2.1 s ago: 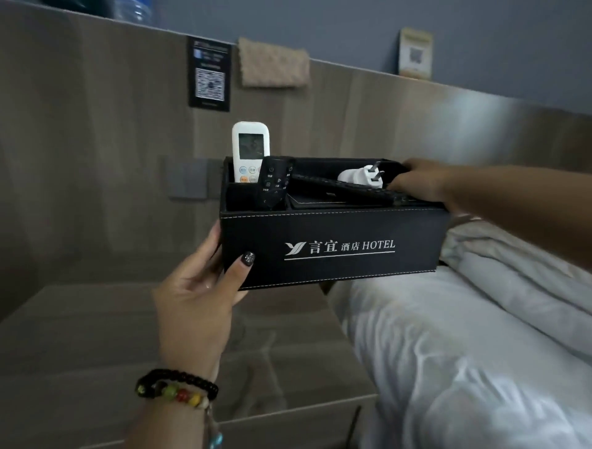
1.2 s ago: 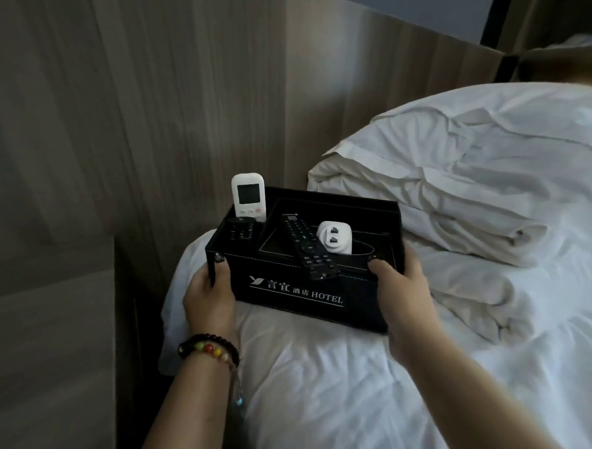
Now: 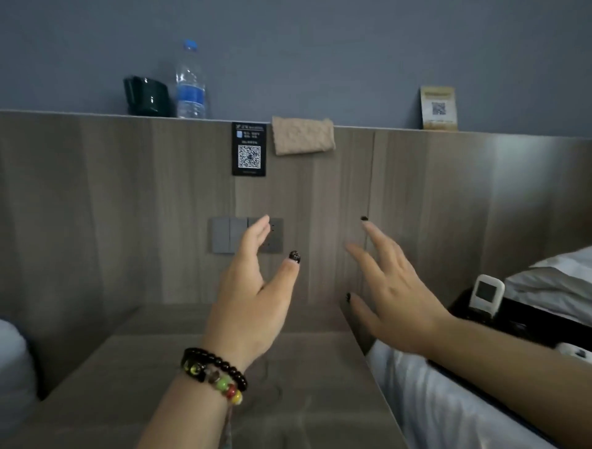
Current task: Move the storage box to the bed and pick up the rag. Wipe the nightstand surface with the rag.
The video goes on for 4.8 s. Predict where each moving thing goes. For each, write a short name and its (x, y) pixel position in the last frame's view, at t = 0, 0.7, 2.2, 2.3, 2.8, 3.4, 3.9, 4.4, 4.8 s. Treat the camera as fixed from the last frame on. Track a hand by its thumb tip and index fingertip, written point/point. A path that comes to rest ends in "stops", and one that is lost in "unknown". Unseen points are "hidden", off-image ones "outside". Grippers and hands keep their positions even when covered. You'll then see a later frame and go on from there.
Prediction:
beige rag: (302, 135) (302, 135) outside outside outside outside outside (342, 445) (341, 437)
left hand: (293, 251)/(272, 207) (196, 234)/(180, 194) outside outside outside outside outside outside/(284, 448) (223, 422)/(224, 386)
right hand: (351, 294)/(346, 242) (309, 183)/(307, 156) outside outside outside outside outside outside/(336, 438) (287, 429)/(316, 384)

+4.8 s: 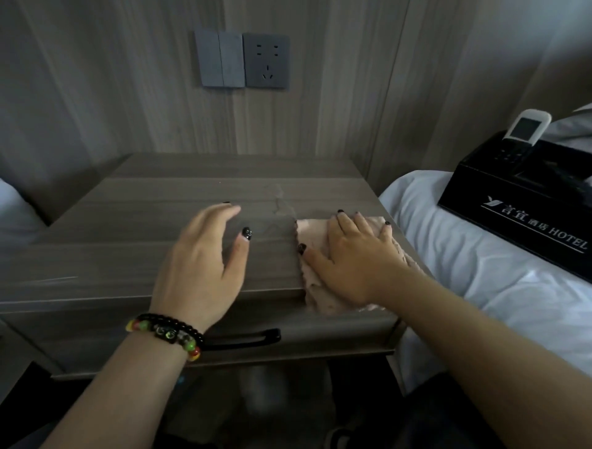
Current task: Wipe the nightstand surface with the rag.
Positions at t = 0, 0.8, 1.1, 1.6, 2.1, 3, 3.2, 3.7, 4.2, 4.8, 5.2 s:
beige rag: (347, 262) (328, 174) (327, 161) (260, 173) (144, 169) (75, 244) (76, 255) (182, 265) (287, 223) (136, 236) (262, 239)
left hand: (243, 234)/(239, 206) (219, 228)/(213, 218) (214, 226)/(212, 225) (162, 230)/(156, 215) (67, 219)/(50, 207) outside outside outside/(35, 232) (63, 242)/(88, 221) outside/(23, 215) (141, 219)/(137, 199)
right hand: (306, 243)/(332, 213) (310, 155)/(332, 160) (319, 147)/(335, 151) (245, 164)/(256, 180) (136, 165)/(149, 175) (19, 253)/(19, 232) (20, 270)/(21, 251) (158, 287)/(133, 272) (291, 208)/(283, 223) (89, 243)/(97, 229) (254, 244)/(246, 222)

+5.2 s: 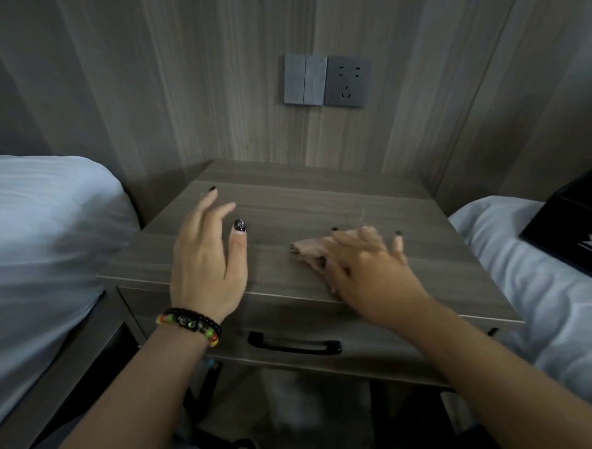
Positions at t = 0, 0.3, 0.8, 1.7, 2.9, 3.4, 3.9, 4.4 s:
beige rag: (333, 252) (375, 214) (254, 222) (252, 188) (209, 211) (214, 164) (169, 218) (247, 256)
left hand: (236, 222)/(230, 204) (222, 214)/(220, 201) (204, 217)/(209, 205) (153, 236)/(156, 214) (87, 230)/(88, 218) (60, 229)/(80, 222) (42, 228)/(68, 224) (117, 223)/(122, 209)
right hand: (326, 256)/(318, 233) (368, 211)/(367, 210) (241, 228)/(240, 213) (244, 189)/(247, 184) (208, 212)/(195, 208) (213, 162)/(210, 161) (152, 225)/(152, 220) (244, 277)/(239, 256)

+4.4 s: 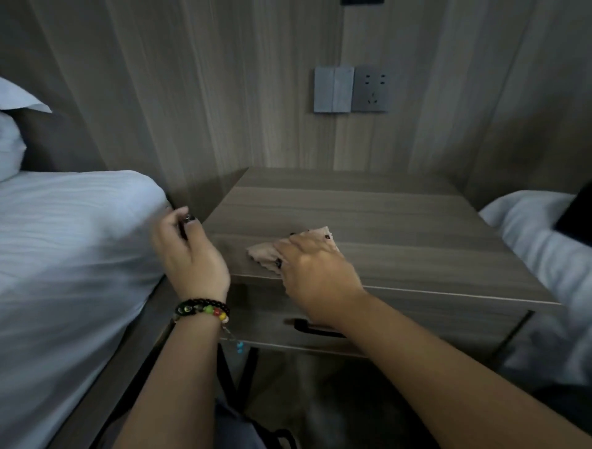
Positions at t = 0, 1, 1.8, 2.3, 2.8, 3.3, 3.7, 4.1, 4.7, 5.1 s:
beige rag: (291, 250) (472, 251) (424, 177) (399, 182) (446, 256) (389, 237) (380, 182) (353, 180) (422, 249) (402, 196)
left hand: (189, 222)/(188, 211) (373, 245)/(362, 233) (373, 246)/(362, 250) (372, 247)/(360, 250) (376, 249)/(368, 242) (326, 238)/(315, 221) (327, 235)/(325, 226) (327, 234)/(331, 230) (337, 240)/(332, 226) (332, 234)/(333, 224)
right hand: (291, 268)/(283, 251) (485, 252)/(468, 249) (415, 179)/(419, 176) (398, 184)/(395, 185) (459, 274)/(435, 253) (399, 244)/(386, 240) (386, 183)/(385, 188) (355, 181)/(354, 183) (436, 262)/(414, 243) (405, 198)/(401, 200)

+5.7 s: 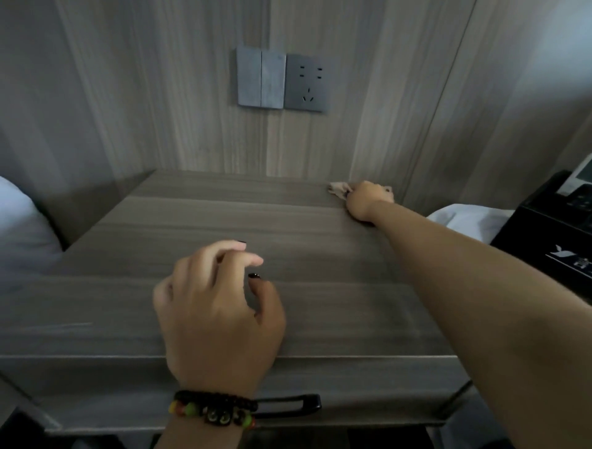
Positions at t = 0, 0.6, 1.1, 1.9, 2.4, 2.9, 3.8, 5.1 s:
beige rag: (353, 192) (290, 183) (290, 203) (195, 315) (123, 311) (77, 316) (102, 213) (243, 195)
left hand: (249, 277)/(255, 262) (195, 261)/(193, 242) (183, 264)/(193, 251) (64, 280)/(27, 263) outside outside (79, 264)/outside (87, 267)/(50, 239)
right hand: (351, 194)/(352, 195) (281, 188)/(286, 181) (299, 206)/(290, 205) (198, 349)/(176, 321) (116, 341)/(104, 313) (104, 325)/(67, 316) (122, 214)/(106, 216) (249, 199)/(235, 195)

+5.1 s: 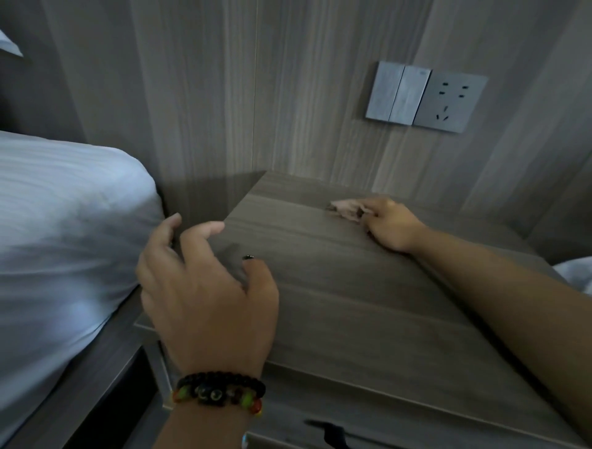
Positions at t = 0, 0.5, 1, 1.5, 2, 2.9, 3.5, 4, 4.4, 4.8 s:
beige rag: (356, 209) (316, 294) (391, 333) outside (480, 222) (532, 296) outside outside outside outside
left hand: (248, 263)/(219, 229) (244, 262)/(223, 228) (320, 264)/(319, 228) (465, 328)/(431, 284) (447, 326)/(419, 317) (438, 321)/(430, 290) outside outside/(581, 404) outside outside
right hand: (364, 215)/(346, 208) (341, 315)/(301, 293) (416, 367)/(371, 333) outside/(584, 349) (493, 230)/(479, 225) (553, 315)/(522, 312) outside outside outside outside

